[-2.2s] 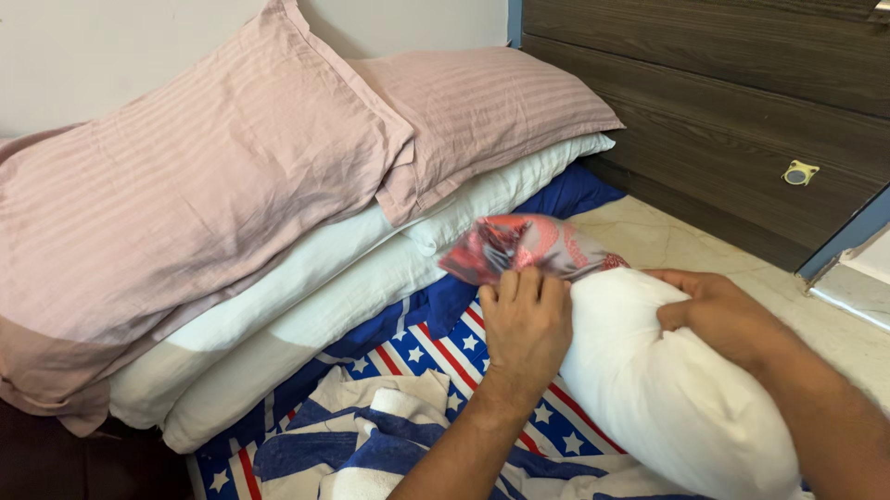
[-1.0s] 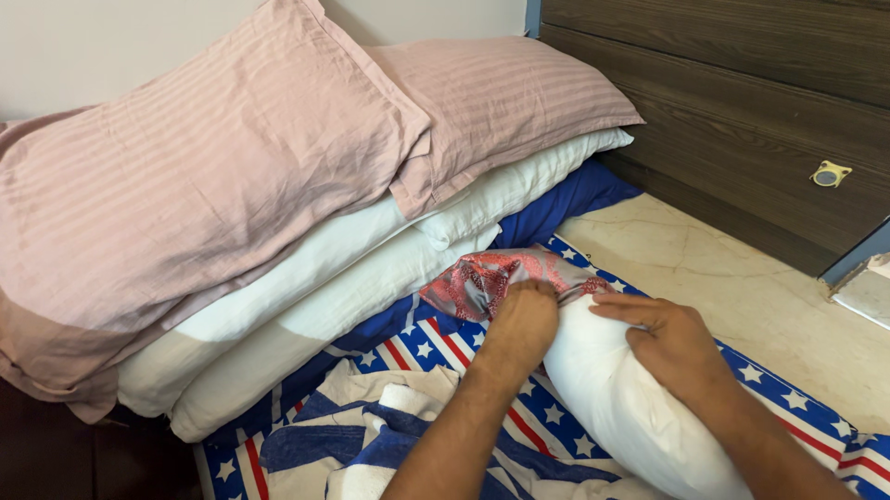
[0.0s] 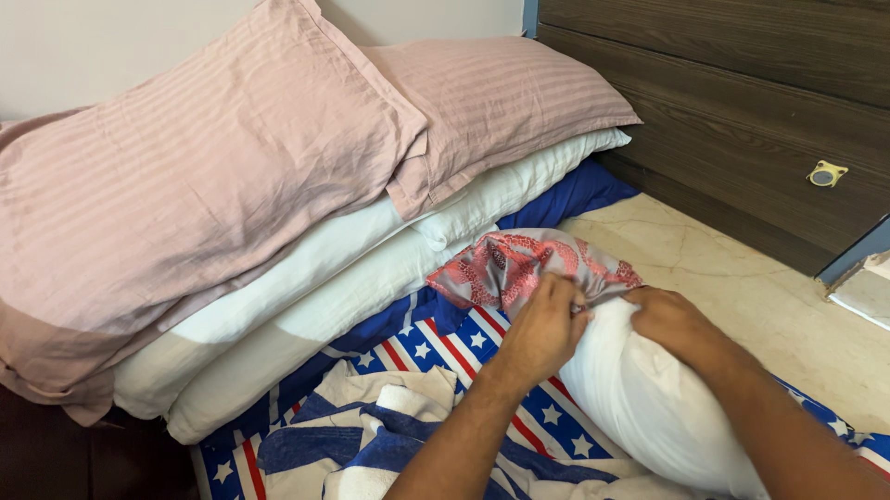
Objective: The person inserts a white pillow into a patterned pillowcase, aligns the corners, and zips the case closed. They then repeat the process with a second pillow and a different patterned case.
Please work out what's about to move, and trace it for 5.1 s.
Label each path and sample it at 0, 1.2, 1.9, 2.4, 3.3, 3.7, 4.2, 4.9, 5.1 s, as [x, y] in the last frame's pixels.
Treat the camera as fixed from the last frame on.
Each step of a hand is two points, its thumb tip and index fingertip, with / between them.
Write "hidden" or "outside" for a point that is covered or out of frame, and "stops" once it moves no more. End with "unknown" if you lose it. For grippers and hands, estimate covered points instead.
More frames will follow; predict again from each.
small white pillow: [654, 400] [672, 385] [665, 389] [663, 385] [685, 380] [687, 360] [658, 413] [663, 426] [659, 429]
grey and red patterned pillowcase: [531, 269] [559, 246] [557, 247] [551, 247] [567, 252] [583, 211] [586, 276] [590, 299] [591, 302]
left hand: [591, 316]/[578, 299] [584, 308]/[581, 293] [583, 295]/[578, 289] [595, 309]/[589, 308] [564, 338]/[552, 325] [561, 294]/[559, 276] [580, 327]/[580, 315] [613, 367]/[613, 353] [610, 371]/[609, 360]
right hand: [643, 320]/[626, 302] [676, 307]/[651, 294] [626, 387]/[606, 320] [618, 347]/[608, 320] [669, 325]/[675, 263] [693, 289]/[690, 258] [626, 366]/[630, 327] [613, 398]/[615, 377] [607, 387]/[613, 357]

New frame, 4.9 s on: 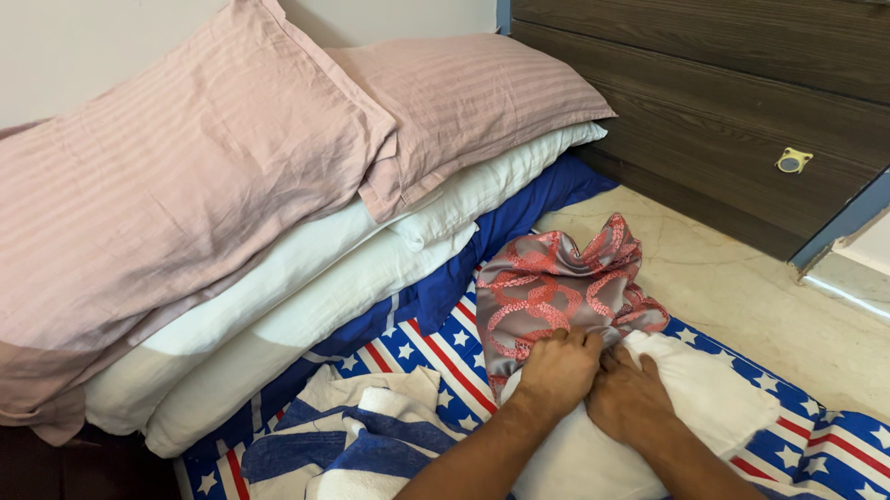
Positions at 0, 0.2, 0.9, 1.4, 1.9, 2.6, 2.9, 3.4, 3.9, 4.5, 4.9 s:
small white pillow: [640, 417] [637, 419] [632, 416] [633, 411] [637, 409] [621, 397] [631, 397] [627, 398] [626, 399] [635, 395] [628, 404]
grey and red patterned pillowcase: [563, 292] [565, 295] [563, 284] [566, 288] [567, 292] [568, 278] [576, 278] [574, 276] [571, 281] stops
left hand: [589, 360]/[588, 345] [585, 364]/[585, 352] [523, 337]/[516, 324] [529, 355]/[524, 333] [532, 365]/[521, 350] [515, 336]/[517, 331] [530, 349]/[527, 340] [523, 335]/[520, 334] [522, 344]/[523, 337] [528, 368]/[528, 368] [525, 352]/[526, 336]
right hand: [590, 391]/[592, 369] [585, 380]/[590, 349] [548, 397]/[553, 343] [548, 382]/[561, 346] [558, 364]/[564, 342] [567, 314]/[585, 314] [577, 315]/[589, 319] [535, 372]/[554, 321] [536, 385]/[541, 342] [542, 379]/[545, 352] [605, 346]/[609, 345]

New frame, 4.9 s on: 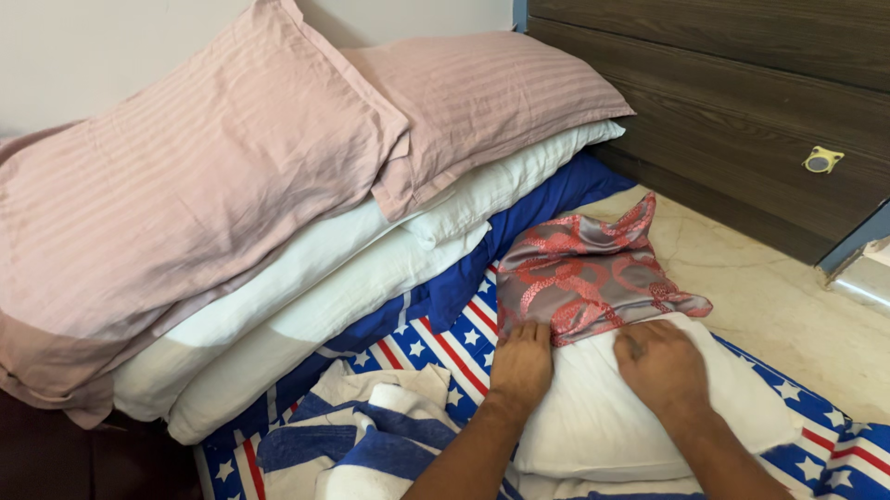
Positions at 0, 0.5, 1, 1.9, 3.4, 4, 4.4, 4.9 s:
small white pillow: [647, 399] [644, 399] [648, 401] [622, 405] [568, 382] [551, 390] [568, 386] [581, 370]
grey and red patterned pillowcase: [591, 278] [586, 277] [581, 279] [580, 272] [561, 233] [554, 236] [558, 247] [544, 241]
left hand: [541, 347]/[543, 331] [583, 340]/[588, 313] [608, 331]/[609, 319] [598, 337]/[598, 326] [568, 283]/[565, 277] [575, 316]/[576, 309] [554, 317]/[559, 306] [482, 328]/[474, 316]
right hand: [623, 341]/[627, 340] [601, 361]/[614, 326] [588, 378]/[604, 336] [639, 349]/[629, 327] [578, 350]/[599, 294] [551, 350]/[553, 330] [600, 332]/[602, 307] [688, 359]/[630, 321]

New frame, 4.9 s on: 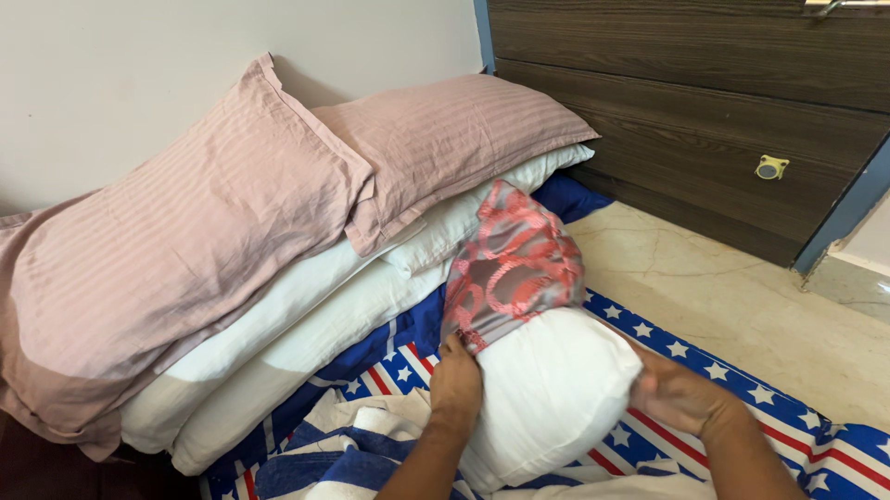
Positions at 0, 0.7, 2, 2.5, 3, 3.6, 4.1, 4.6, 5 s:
small white pillow: [549, 392] [559, 384] [546, 418] [553, 425] [561, 424] [565, 424] [561, 425] [573, 424] [572, 422]
grey and red patterned pillowcase: [515, 271] [536, 269] [521, 303] [521, 310] [528, 306] [529, 309] [529, 310] [531, 318] [537, 312]
left hand: [461, 357]/[454, 345] [557, 380]/[542, 338] [469, 352]/[481, 334] [475, 362]/[477, 339] [478, 364]/[477, 344] [480, 370]/[484, 352] [478, 360]/[476, 358] [486, 392]/[482, 385] [493, 379]/[489, 363]
right hand: [639, 374]/[596, 342] [536, 387]/[522, 317] [474, 401]/[490, 356] [482, 393]/[499, 356] [491, 391]/[504, 352] [486, 419]/[488, 383] [480, 418]/[484, 378] [490, 402]/[496, 381] [509, 399]/[508, 378]

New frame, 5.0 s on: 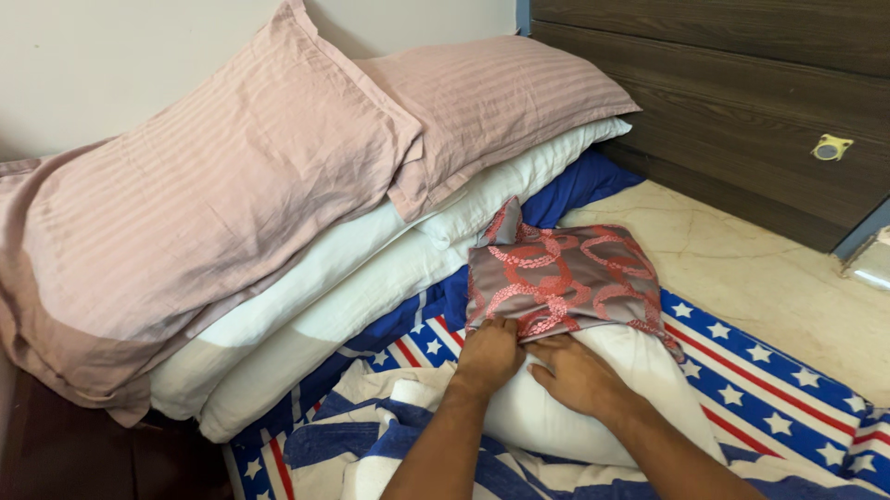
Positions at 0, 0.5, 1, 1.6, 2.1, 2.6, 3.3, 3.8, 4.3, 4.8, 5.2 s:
small white pillow: [598, 393] [579, 382] [576, 389] [576, 393] [580, 392] [620, 371] [667, 364] [649, 372] [636, 372] [629, 372] [625, 371]
grey and red patterned pillowcase: [563, 282] [560, 273] [559, 278] [561, 279] [554, 277] [569, 255] [597, 219] [590, 216] [590, 217] [587, 223] [584, 223]
left hand: [515, 348]/[510, 332] [564, 318]/[566, 302] [578, 319]/[575, 313] [587, 342]/[582, 339] [569, 330]/[564, 323] [577, 306]/[570, 300] [595, 301]/[592, 273] [583, 290]/[586, 268] [567, 283]/[570, 281] [582, 284]/[577, 282] [580, 287]/[577, 283]
right hand: [534, 368]/[532, 348] [579, 359]/[585, 327] [558, 364]/[571, 327] [571, 355]/[571, 351] [624, 334]/[621, 327] [655, 323]/[668, 300] [641, 306]/[644, 266] [617, 321]/[617, 284] [598, 319]/[601, 286] [598, 303]/[598, 303] [592, 301]/[594, 295]

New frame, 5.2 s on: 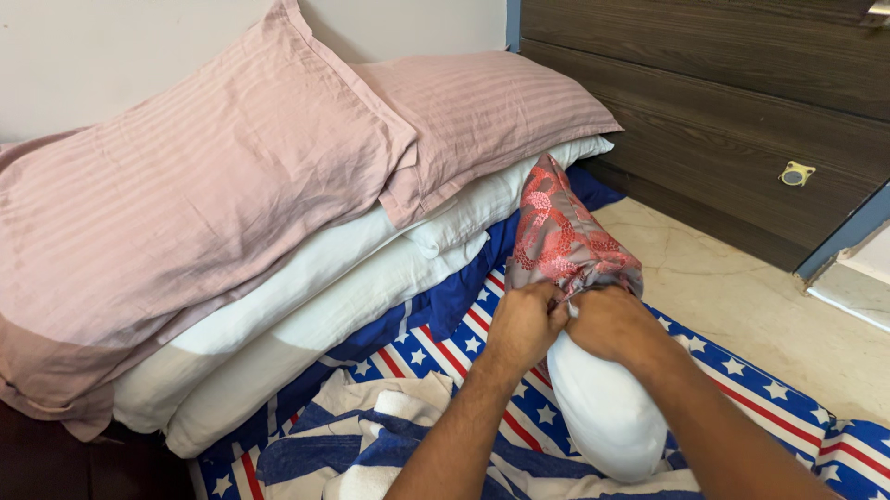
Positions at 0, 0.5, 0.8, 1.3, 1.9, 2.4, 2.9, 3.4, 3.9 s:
small white pillow: [605, 389] [618, 386] [611, 384] [596, 383] [598, 386] [592, 370] [641, 360] [605, 385] [606, 391]
grey and red patterned pillowcase: [567, 240] [572, 236] [569, 235] [564, 237] [567, 240] [568, 238] [564, 236] [539, 264] [534, 275]
left hand: [562, 304]/[560, 300] [570, 302]/[567, 301] [565, 304]/[566, 290] [549, 297]/[551, 284] [555, 314]/[555, 304] [551, 307]/[560, 280] [563, 300]/[559, 265] [509, 296]/[518, 282] [523, 326]/[523, 317]
right hand: [574, 318]/[575, 311] [592, 343]/[599, 309] [572, 387]/[578, 305] [557, 383]/[568, 307] [556, 363]/[566, 317] [555, 404]/[620, 326] [640, 367]/[611, 302] [568, 407]/[525, 341] [541, 425]/[518, 349]

